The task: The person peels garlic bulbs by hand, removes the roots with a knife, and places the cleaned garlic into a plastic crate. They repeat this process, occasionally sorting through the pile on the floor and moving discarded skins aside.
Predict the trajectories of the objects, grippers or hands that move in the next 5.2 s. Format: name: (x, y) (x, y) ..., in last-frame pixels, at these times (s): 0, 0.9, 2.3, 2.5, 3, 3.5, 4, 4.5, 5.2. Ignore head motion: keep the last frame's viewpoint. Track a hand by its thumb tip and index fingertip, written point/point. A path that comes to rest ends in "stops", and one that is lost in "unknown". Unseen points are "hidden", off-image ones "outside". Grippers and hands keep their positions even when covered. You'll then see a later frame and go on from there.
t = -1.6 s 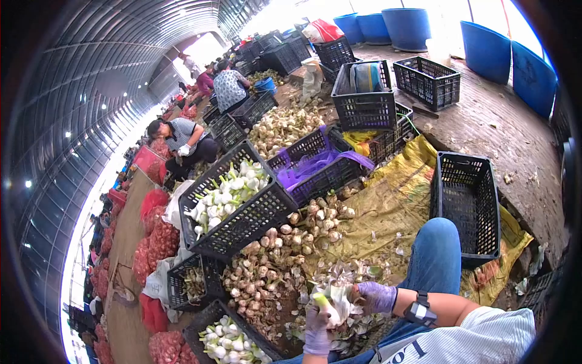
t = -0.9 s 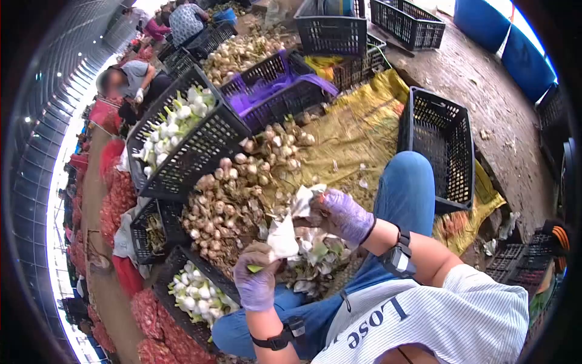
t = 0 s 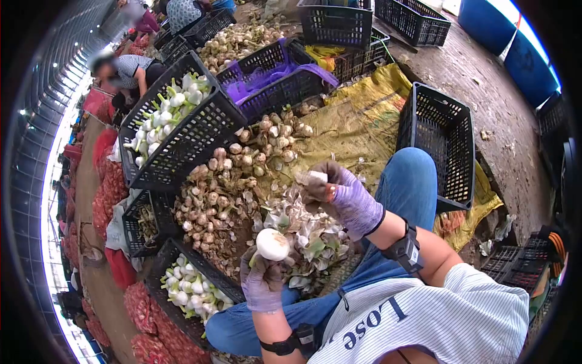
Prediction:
garlic bulb: hidden hidden (285, 247) (281, 248) (283, 239) (282, 239) (258, 244) (259, 232) hidden
small knife with red handle: (329, 192) hidden (308, 235) (305, 244) (313, 230) (312, 223) (311, 217) (309, 209) (304, 211)
left hand: (261, 262)/(259, 241) (228, 210)/(215, 205) (301, 257)/(277, 234) (248, 243)/(279, 229) (273, 247)/(272, 226) (269, 247)/(264, 235) (247, 257)/(242, 234) (247, 241)/(251, 226) (195, 267)/(184, 271)
right hand: (318, 201)/(300, 188) (301, 211)/(298, 200) (300, 239)/(293, 235) (298, 244)/(291, 238) (309, 227)/(301, 230) (331, 188)/(307, 190) (305, 250)/(297, 221) (299, 221)/(293, 206) (296, 215)/(294, 213)

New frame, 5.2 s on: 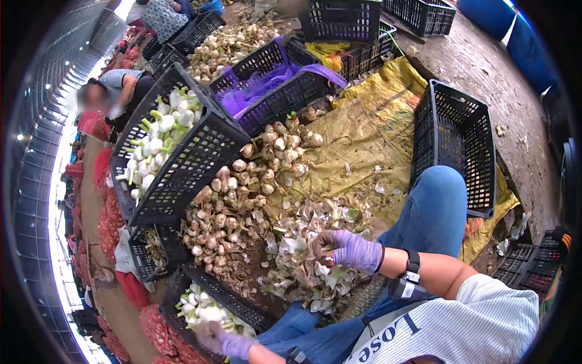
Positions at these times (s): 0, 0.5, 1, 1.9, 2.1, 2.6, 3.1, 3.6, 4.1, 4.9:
garlic bulb: hidden hidden (281, 216) (309, 312) (307, 305) (311, 296) (314, 305) (321, 313) (295, 289) (311, 301)
small knife with red handle: (329, 255) hidden hidden (335, 303) (334, 298) (348, 274) hidden hidden hidden hidden
left hand: (213, 316)/(202, 319) (278, 193)/(279, 179) (289, 217)/(274, 210) (288, 319)/(298, 294) (271, 299)/(304, 285) (313, 302)/(297, 284) (323, 311)/(303, 309) (304, 329)/(291, 318) (273, 305)/(277, 286) (320, 303)/(318, 289)
right hand: (321, 262)/(318, 256) (322, 225)/(320, 221) (320, 236)/(318, 223) (328, 316)/(324, 294) (327, 309)/(321, 290) (346, 288)/(338, 288) (333, 307)/(325, 286) (335, 283)/(336, 273) (330, 305)/(309, 270) (326, 312)/(311, 298)

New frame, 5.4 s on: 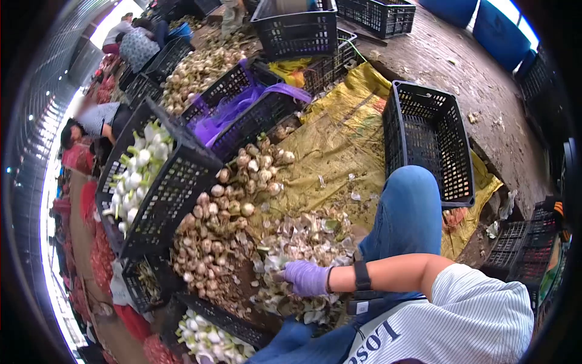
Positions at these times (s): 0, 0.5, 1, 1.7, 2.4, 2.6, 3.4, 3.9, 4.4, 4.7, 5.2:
garlic bulb: hidden hidden hidden hidden hidden hidden hidden (244, 186) (212, 260) (222, 303) (276, 338)
small knife with red handle: hidden hidden hidden hidden hidden hidden hidden hidden hidden (235, 296) (294, 317)
heap of unpeeled garlic bulbs: (249, 175) (249, 175) (261, 178) (248, 200) (255, 205) (256, 208) (245, 213) (255, 215) (229, 231) stops
left hand: (199, 351)/(185, 348) (247, 202)/(234, 194) (255, 152)/(249, 147) (227, 201)/(221, 192) (241, 174)/(231, 171) (238, 175)/(232, 170) (214, 219)/(207, 212) (246, 191)/(242, 181) (220, 257)/(204, 254) (244, 300)/(195, 296) (258, 338)/(256, 323)
right hand: (292, 287)/(277, 279) (284, 154)/(290, 144) (259, 141)/(262, 132) (243, 220)/(233, 206) (254, 161)/(253, 148) (258, 155)/(257, 149) (249, 187)/(245, 176) (263, 179)/(265, 173) (224, 247)/(222, 241) (217, 298)/(221, 288) (292, 326)/(281, 316)

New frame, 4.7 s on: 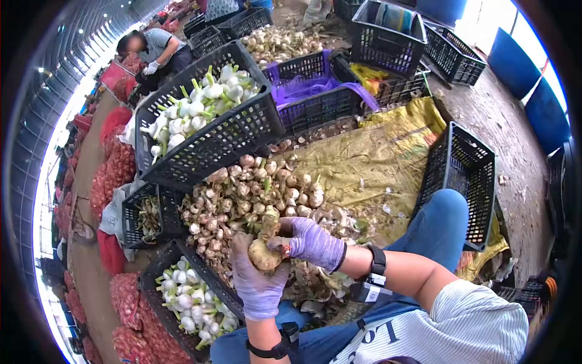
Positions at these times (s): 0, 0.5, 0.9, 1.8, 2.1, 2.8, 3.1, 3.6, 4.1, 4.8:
garlic bulb: (265, 253) (307, 306) (318, 303) (320, 304) (323, 311) (283, 289) (284, 289) hidden hidden hidden
garlic bulb: hidden hidden hidden (275, 228) (275, 228) (275, 228) (275, 228) (275, 228) (275, 227) (325, 291)
small knife with red handle: (284, 249) (338, 286) (355, 267) hidden hidden hidden (328, 300) (335, 263) (336, 245) (350, 281)
left hand: (284, 259)/(239, 236) (288, 302)/(293, 285) (312, 313)/(307, 285) (327, 313)/(315, 304) (329, 316)/(316, 304) (261, 305)/(273, 283) (265, 304)/(260, 290) (214, 272)/(209, 269) (279, 230)/(269, 224) (345, 300)/(306, 269)
right hand: (268, 244)/(267, 238) (336, 294)/(321, 284) (354, 268)/(329, 272) (336, 311)/(329, 297) (334, 298)/(328, 284) (335, 292)/(318, 250) (324, 304)/(312, 278) (335, 264)/(324, 255) (328, 241)/(323, 235) (337, 283)/(327, 275)

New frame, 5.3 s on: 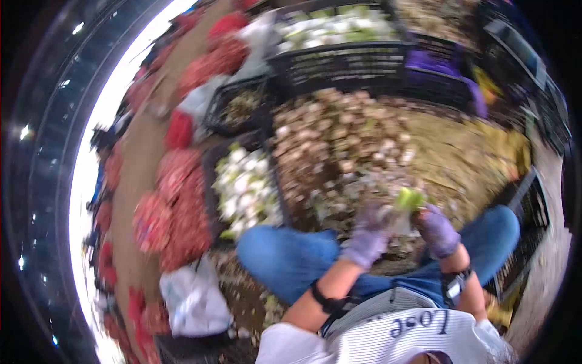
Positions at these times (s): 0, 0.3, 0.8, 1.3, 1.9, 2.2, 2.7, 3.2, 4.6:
garlic bulb: (402, 211) (387, 219) (392, 209) (370, 193) (372, 210) (373, 208) hidden hidden hidden
garlic bulb: hidden hidden hidden hidden hidden hidden (360, 149) (354, 159) (407, 221)
small knife with red handle: (432, 204) (438, 198) (448, 187) (433, 201) (413, 221) (400, 224) hidden hidden (422, 212)
left hand: (395, 219)/(387, 205) (389, 224)/(378, 208) (373, 240)/(371, 236) (347, 203)/(355, 189) (348, 215)/(349, 202) (352, 209)/(351, 199) (322, 165)/(311, 155) (355, 171)/(346, 162) (382, 213)/(389, 208)
right hand: (423, 216)/(410, 212) (418, 210)/(404, 212) (443, 185)/(439, 190) (400, 222)/(408, 189) (411, 219)/(409, 182) (391, 223)/(391, 218) (397, 214)/(394, 205) (401, 197)/(397, 189) (421, 212)/(403, 208)

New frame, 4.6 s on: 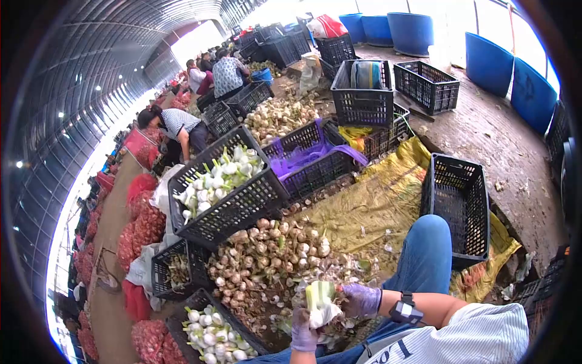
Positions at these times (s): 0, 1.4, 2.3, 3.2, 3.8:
garlic bulb: (322, 308) (288, 299) (258, 312) hidden hidden
garlic bulb: hidden hidden hidden (277, 262) (302, 290)
small knife with red handle: (339, 289) hidden (333, 276) (334, 274) (328, 286)
left hand: (302, 314)/(312, 304) (269, 310)/(285, 295) (252, 320)/(248, 318) (281, 266)/(270, 259) (322, 294)/(289, 282)
right hand: (336, 292)/(324, 297) (321, 310)/(314, 284) (324, 276)/(325, 272) (328, 271)/(322, 273) (324, 282)/(314, 281)

